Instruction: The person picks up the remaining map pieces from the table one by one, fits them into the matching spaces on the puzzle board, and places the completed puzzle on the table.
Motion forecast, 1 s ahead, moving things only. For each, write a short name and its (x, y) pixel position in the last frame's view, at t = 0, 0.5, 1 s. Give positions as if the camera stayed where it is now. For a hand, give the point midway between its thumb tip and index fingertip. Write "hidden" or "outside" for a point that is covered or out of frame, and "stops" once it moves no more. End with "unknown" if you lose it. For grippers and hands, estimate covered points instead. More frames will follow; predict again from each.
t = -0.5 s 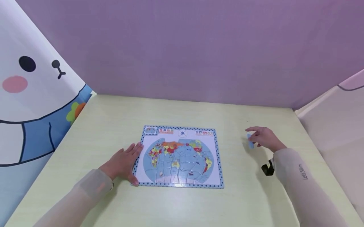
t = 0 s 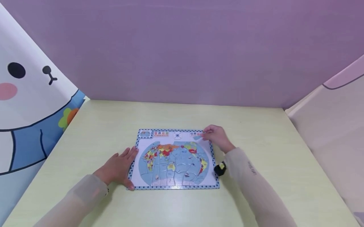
light blue puzzle piece: (198, 137) (167, 140) (166, 141)
right hand: (200, 135) (168, 136) (168, 142)

